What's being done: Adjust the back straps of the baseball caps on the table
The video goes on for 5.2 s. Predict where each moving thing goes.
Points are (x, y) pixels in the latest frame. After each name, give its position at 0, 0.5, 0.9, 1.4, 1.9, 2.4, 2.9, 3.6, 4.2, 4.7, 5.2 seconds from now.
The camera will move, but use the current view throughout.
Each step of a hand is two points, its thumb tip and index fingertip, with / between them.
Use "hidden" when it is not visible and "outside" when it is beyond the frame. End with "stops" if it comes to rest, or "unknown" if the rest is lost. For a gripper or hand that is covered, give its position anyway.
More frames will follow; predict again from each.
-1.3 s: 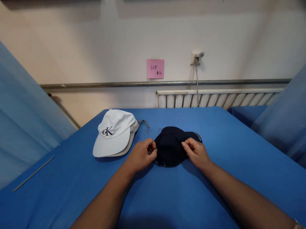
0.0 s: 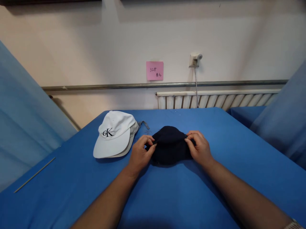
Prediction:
navy baseball cap: (171, 145) (170, 151) (170, 151) (172, 153) (169, 152) (170, 154) (169, 151) (171, 152) (169, 152) (168, 147) (171, 143)
left hand: (155, 145)/(152, 149) (157, 143)/(158, 138) (156, 140)/(157, 138) (158, 152)/(160, 153) (152, 137)/(151, 139) (152, 146)/(149, 148) (154, 147)/(150, 151) (159, 149)/(162, 140) (160, 142)/(163, 137) (161, 132)/(162, 128) (154, 128)/(153, 125)
right hand: (188, 140)/(187, 142) (187, 146)/(186, 148) (186, 145)/(186, 148) (183, 147)/(184, 150) (185, 145)/(185, 148) (187, 144)/(188, 147) (187, 144)/(187, 147) (185, 146)/(185, 148) (184, 146)/(184, 149) (184, 145)/(184, 148) (193, 135)/(192, 135)

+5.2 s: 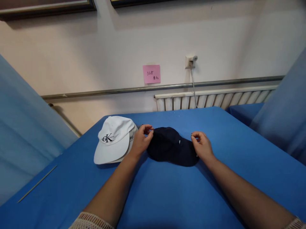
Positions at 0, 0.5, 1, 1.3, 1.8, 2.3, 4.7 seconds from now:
navy baseball cap: (171, 146) (170, 146) (170, 144) (169, 145) (169, 145) (169, 145) (214, 112)
left hand: (152, 131)/(152, 128) (161, 153)/(161, 153) (156, 153)/(157, 155) (157, 155)/(157, 157) (156, 147)/(155, 149) (151, 145)/(149, 149) (187, 157)/(185, 160)
right hand: (193, 137)/(192, 136) (189, 143)/(188, 142) (189, 143)/(188, 142) (189, 143)/(188, 143) (188, 143)/(188, 142) (191, 141)/(194, 144) (225, 120)/(224, 120)

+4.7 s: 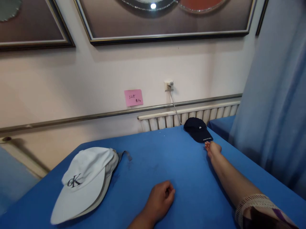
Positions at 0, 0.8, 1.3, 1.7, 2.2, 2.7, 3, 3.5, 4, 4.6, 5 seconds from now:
white CK baseball cap: hidden (82, 184) (82, 181) (135, 185) (141, 174) (159, 174) (161, 168) (163, 175) (159, 173) (157, 170) (156, 169)
left hand: (175, 192)/(173, 196) (90, 177)/(80, 175) (85, 177)/(86, 179) (128, 179)/(128, 180) (135, 179)/(135, 174) (131, 173)/(135, 175) (139, 178)/(139, 175) (148, 186)/(147, 183) (135, 182)/(134, 179) (146, 191)/(146, 185) (148, 196)/(150, 191)
right hand: (210, 138)/(209, 138) (157, 187)/(157, 185) (154, 192)/(155, 192) outside/(138, 194) (159, 185)/(157, 177) (181, 160)/(182, 161) (185, 157)/(186, 157) (181, 162)/(183, 154) (172, 168)/(176, 173) (169, 182)/(173, 160) (181, 164)/(182, 155)

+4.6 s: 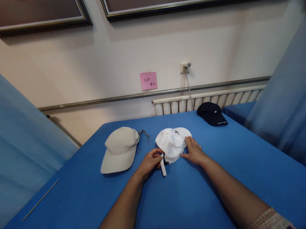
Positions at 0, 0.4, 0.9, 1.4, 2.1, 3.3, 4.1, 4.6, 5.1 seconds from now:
white CK baseball cap: (172, 143) (173, 142) (172, 141) (176, 138) (176, 138) (175, 137) (175, 137) (175, 134) (176, 134)
left hand: (165, 157)/(164, 154) (167, 161)/(167, 159) (160, 160)/(162, 157) (166, 161)/(167, 159) (167, 159)/(168, 159) (172, 171)/(177, 164) (176, 174)/(173, 169) (175, 152)/(175, 154) (182, 163)/(181, 162)
right hand: (182, 154)/(185, 137) (193, 141)/(194, 134) (179, 156)/(176, 157) (190, 145)/(189, 141) (187, 152)/(186, 154) (186, 142)/(187, 144) (183, 146)/(185, 147) stops

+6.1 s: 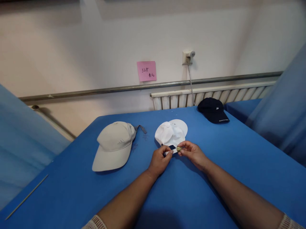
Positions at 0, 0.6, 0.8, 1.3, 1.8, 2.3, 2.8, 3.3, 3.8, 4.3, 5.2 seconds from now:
left hand: (172, 152)/(172, 154) (173, 151)/(172, 155) (173, 152)/(173, 155) (175, 153)/(174, 156) (171, 154)/(173, 151) (174, 155)/(174, 153) (171, 155)/(173, 155) (167, 154)/(167, 150) (176, 156)/(174, 154) (174, 153)/(173, 154) (177, 153)/(172, 150)
right hand: (180, 151)/(180, 147) (181, 153)/(177, 151) (181, 154)/(177, 152) (179, 156)/(177, 155) (180, 154)/(178, 152) (178, 156)/(176, 154) (179, 155)/(177, 153) (179, 148)/(180, 146) (177, 154)/(177, 152) (177, 152)/(176, 151) (175, 155)/(177, 155)

